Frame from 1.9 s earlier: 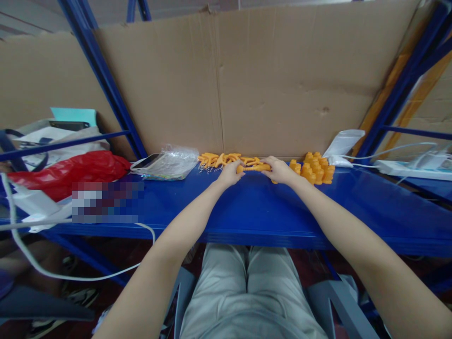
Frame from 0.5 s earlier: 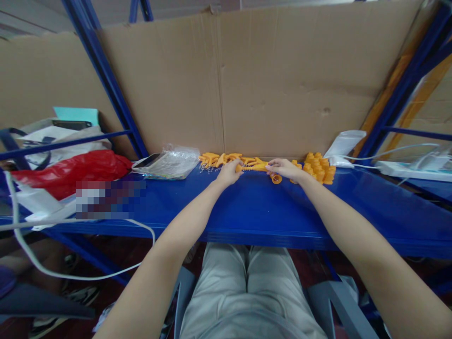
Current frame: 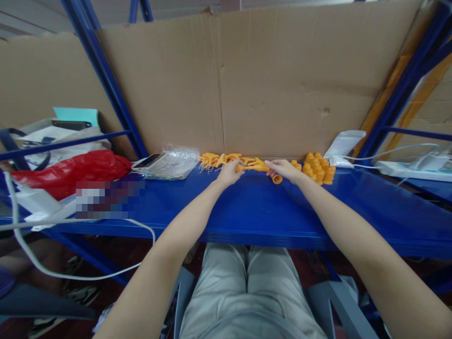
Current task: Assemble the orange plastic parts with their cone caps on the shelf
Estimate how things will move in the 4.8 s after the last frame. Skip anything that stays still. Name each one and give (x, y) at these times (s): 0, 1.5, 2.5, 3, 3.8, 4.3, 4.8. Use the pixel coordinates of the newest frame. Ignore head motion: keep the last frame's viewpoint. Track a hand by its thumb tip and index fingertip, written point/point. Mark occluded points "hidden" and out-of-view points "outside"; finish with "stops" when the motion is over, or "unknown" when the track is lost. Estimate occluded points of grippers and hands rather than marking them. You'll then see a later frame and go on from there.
left hand: (241, 172)/(243, 166) (241, 172)/(243, 166) (242, 175)/(242, 169) (242, 173)/(241, 167) (248, 172)/(246, 167) (251, 175)/(250, 170) (254, 175)/(249, 169)
right hand: (262, 161)/(265, 169) (261, 166)/(264, 169) (259, 168)/(259, 164) (258, 166)/(262, 164) (264, 171)/(260, 165) (265, 167)/(265, 166) (267, 167)/(266, 166)

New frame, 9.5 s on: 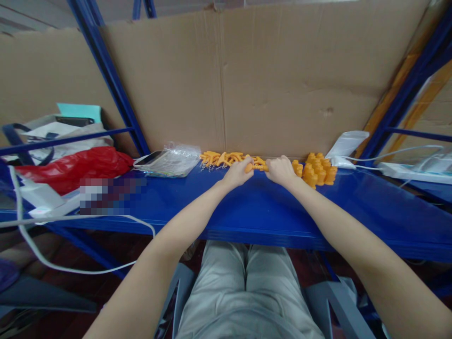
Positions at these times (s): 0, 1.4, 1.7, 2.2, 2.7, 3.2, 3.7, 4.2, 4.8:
orange plastic stem with metal rod: (251, 167) (255, 167) (256, 168) (254, 167) (263, 167) stops
left hand: (251, 171)/(253, 167) (253, 170)/(255, 164) (252, 171)/(256, 165) (246, 169)/(251, 155) (244, 170)/(247, 155) (245, 171)/(249, 168) (247, 169)/(251, 169) (251, 165)/(255, 165) (247, 164)/(250, 165)
right hand: (266, 168)/(267, 167) (266, 170)/(267, 170) (265, 172)/(266, 172) (260, 171)/(260, 169) (268, 168)/(272, 166) (265, 179)/(260, 170) (264, 174)/(264, 168) (261, 178)/(260, 170) (262, 178)/(260, 172)

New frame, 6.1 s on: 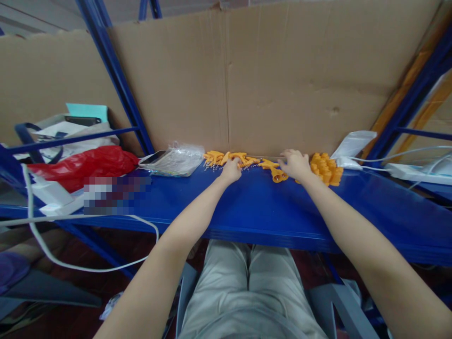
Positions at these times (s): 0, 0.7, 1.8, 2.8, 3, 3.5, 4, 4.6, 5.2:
orange plastic stem with metal rod: (239, 166) (242, 169) (247, 169) (250, 170) (250, 169) stops
orange cone cap: hidden (296, 179) (283, 168) (273, 167) (271, 166) stops
left hand: (239, 169)/(242, 165) (243, 171)/(242, 168) (245, 172)/(245, 168) (248, 173)/(249, 169) (249, 173)/(249, 169) (248, 173)/(247, 168) stops
right hand: (279, 160)/(278, 157) (292, 183)/(288, 177) (286, 170)/(281, 166) (277, 170)/(269, 164) (273, 170)/(266, 161) (272, 169)/(270, 162) (271, 170)/(272, 163) (268, 163)/(273, 168) (268, 164)/(271, 165)

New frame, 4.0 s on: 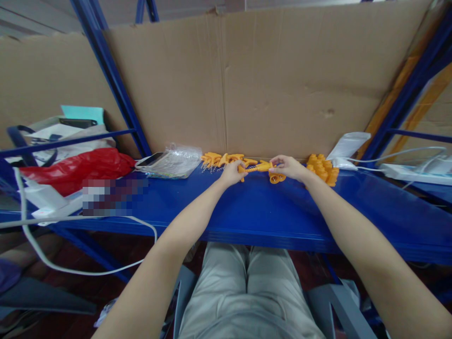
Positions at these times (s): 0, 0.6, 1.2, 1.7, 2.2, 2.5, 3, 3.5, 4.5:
orange cone cap: (265, 167) (265, 167) (267, 165) (267, 165) (265, 166) (265, 167) (264, 166) (265, 166) (258, 175)
right hand: (268, 171)/(269, 164) (266, 164)/(270, 169) (266, 165)/(268, 166) (267, 156)/(272, 172) (263, 168)/(270, 170) (265, 157)/(273, 173) (263, 166)/(270, 171) (265, 159)/(273, 173) (268, 165)/(275, 174)

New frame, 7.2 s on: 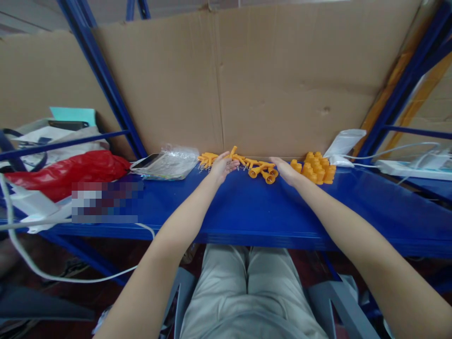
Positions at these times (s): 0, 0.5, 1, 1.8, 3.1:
orange plastic stem with metal rod: (233, 153) (240, 154) (241, 156) (251, 168) (247, 168)
orange cone cap: (295, 166) (295, 166) (295, 166) (295, 166) (278, 163)
left hand: (232, 157)/(228, 151) (253, 161)/(255, 149) (255, 175)/(259, 154) (253, 174)/(252, 165) (241, 171)/(247, 167)
right hand: (270, 158)/(264, 157) (259, 154)/(257, 157) (253, 158)/(257, 161) (260, 153)/(262, 158) (280, 168)/(275, 160)

